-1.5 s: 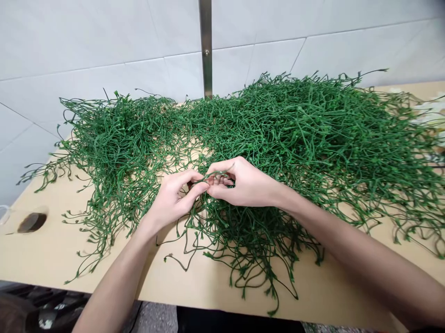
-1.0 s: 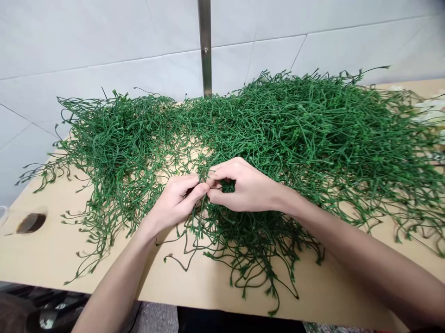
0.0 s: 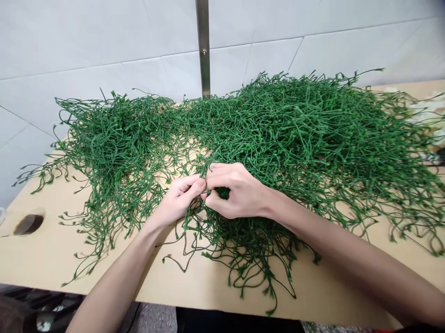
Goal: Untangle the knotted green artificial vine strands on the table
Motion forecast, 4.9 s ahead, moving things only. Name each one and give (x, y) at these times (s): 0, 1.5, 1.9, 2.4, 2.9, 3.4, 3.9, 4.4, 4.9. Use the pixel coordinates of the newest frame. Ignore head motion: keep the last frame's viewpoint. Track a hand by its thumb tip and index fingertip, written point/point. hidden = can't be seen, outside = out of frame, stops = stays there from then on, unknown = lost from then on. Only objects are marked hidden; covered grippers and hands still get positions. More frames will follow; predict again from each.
knotted green artificial vine strand: (204, 183) (198, 178) (189, 176) (194, 178) (193, 182) (197, 177) (198, 177) (195, 174) (199, 178)
left hand: (209, 180)/(199, 201) (201, 180)/(196, 187) (187, 169)/(183, 180) (192, 171)/(188, 176) (193, 171)/(189, 175) (201, 176)/(195, 172) (200, 175)/(193, 176) (194, 173)/(188, 181) (201, 179)/(196, 186)
right hand: (210, 193)/(216, 204) (204, 178)/(209, 184) (214, 186)/(211, 181) (199, 183)/(202, 186) (205, 200)/(219, 213) (203, 179)/(202, 185) (213, 178)/(214, 182) (210, 171)/(212, 176) (208, 180)/(206, 183)

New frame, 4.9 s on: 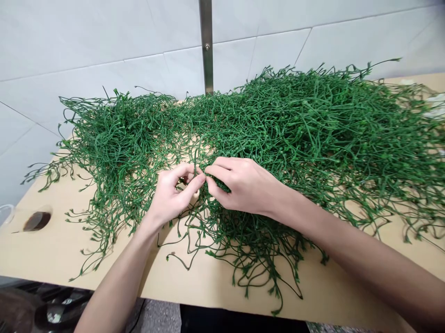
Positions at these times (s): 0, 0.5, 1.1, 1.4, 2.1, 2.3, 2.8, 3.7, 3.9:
knotted green artificial vine strand: (202, 176) (207, 177) (200, 170) (195, 167) (200, 176) (201, 179) (204, 180) stops
left hand: (204, 176)/(200, 183) (206, 176)/(199, 192) (193, 166)/(194, 178) (190, 162)/(187, 179) (205, 173)/(199, 175) (206, 178)/(199, 178) (210, 183)/(203, 179) (215, 189)/(205, 181) (209, 187)/(206, 175)
right hand: (211, 178)/(210, 180) (214, 183)/(218, 189) (220, 167)/(212, 172) (217, 161)/(204, 161) (208, 181)/(205, 183) (211, 183)/(210, 184) (212, 184)/(214, 191) (212, 186)/(222, 192) (215, 184)/(230, 190)

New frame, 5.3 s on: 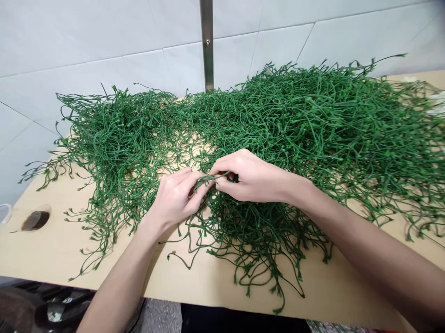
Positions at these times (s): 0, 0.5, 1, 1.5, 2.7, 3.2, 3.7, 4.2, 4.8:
knotted green artificial vine strand: (211, 179) (208, 177) (207, 176) (202, 173) (203, 174) (183, 170) (194, 168) (202, 146) (199, 158)
left hand: (207, 183)/(206, 183) (214, 181)/(205, 176) (208, 174)/(206, 185) (203, 167)/(201, 179) (204, 167)/(197, 185) (175, 148)/(184, 153) (194, 167)/(204, 159) (196, 166)/(193, 152) (193, 162)/(187, 162)
right hand: (219, 181)/(230, 188) (216, 175)/(230, 184) (214, 180)/(224, 190) (200, 182)/(210, 179) (217, 178)/(213, 190) (221, 174)/(214, 181) (200, 180)/(196, 179) (214, 148)/(214, 152) (207, 160)/(217, 161)

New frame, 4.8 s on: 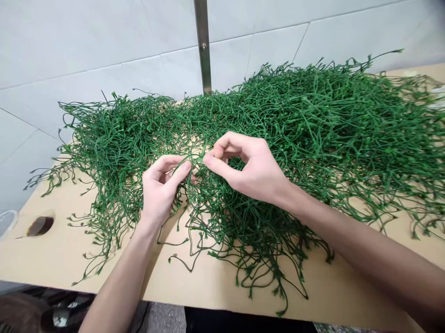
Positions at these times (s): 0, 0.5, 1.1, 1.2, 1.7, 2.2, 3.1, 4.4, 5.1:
knotted green artificial vine strand: (197, 162) (203, 172) (202, 172) (202, 170) (211, 176) (211, 185) (209, 186) (201, 180) (208, 182)
left hand: (192, 166)/(186, 166) (202, 174)/(204, 167) (202, 173)/(201, 163) (202, 174)/(202, 165) (210, 179)/(212, 175) (215, 183)/(212, 183) (210, 181)/(205, 181) (200, 173)/(202, 170) (210, 178)/(210, 177)
right hand: (205, 163)/(214, 164) (228, 146)/(223, 153) (203, 177)/(209, 184) (201, 178)/(208, 182) (213, 179)/(217, 188) (218, 185)/(221, 191) (220, 184)/(221, 196) (200, 183)/(209, 192) (211, 183)/(221, 191)

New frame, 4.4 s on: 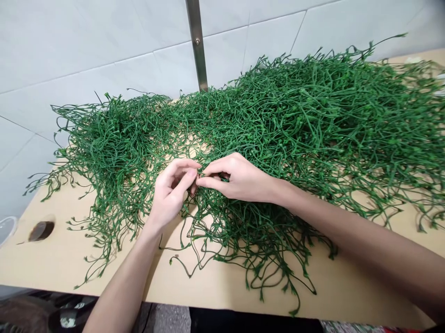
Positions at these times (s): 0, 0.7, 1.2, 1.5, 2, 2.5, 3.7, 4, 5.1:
knotted green artificial vine strand: (198, 179) (206, 182) (195, 172) (195, 170) (200, 176) (204, 182) (197, 173) (197, 180) (198, 180)
left hand: (197, 173)/(198, 169) (207, 177)/(207, 176) (183, 164)/(193, 163) (190, 169)/(193, 161) (203, 174)/(199, 177) (203, 180)/(193, 200) (194, 168)/(193, 192) (198, 172)/(188, 197) (198, 173)/(193, 190)
right hand: (197, 183)/(207, 192) (209, 182)/(219, 190) (210, 175)/(202, 184) (199, 171)/(203, 184) (202, 177)/(207, 187) (208, 182)/(216, 192) (203, 172)/(208, 181) (195, 188)/(204, 186) (199, 182)/(205, 192)

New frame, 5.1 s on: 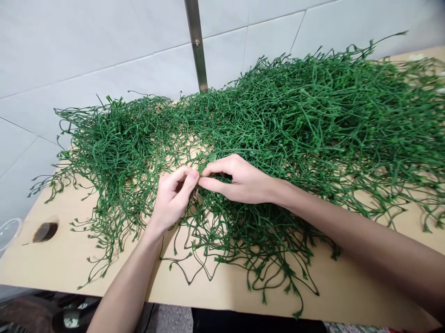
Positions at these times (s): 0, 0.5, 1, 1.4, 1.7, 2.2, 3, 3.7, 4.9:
knotted green artificial vine strand: (199, 179) (207, 180) (197, 173) (191, 169) (191, 167) (195, 170) (199, 175) (199, 178) (208, 179)
left hand: (199, 172)/(194, 189) (206, 179)/(198, 196) (189, 162)/(190, 184) (187, 167)/(194, 168) (192, 165)/(199, 159) (196, 173)/(198, 169) (205, 175)/(198, 176) (207, 182)/(195, 174) (208, 180)/(206, 182)
right hand: (199, 181)/(206, 191) (210, 183)/(221, 192) (216, 173)/(212, 186) (205, 177)/(199, 177) (208, 179)/(199, 176) (195, 182)/(197, 183) (203, 185)/(204, 187) (203, 180)/(201, 182) (209, 185)/(225, 192)

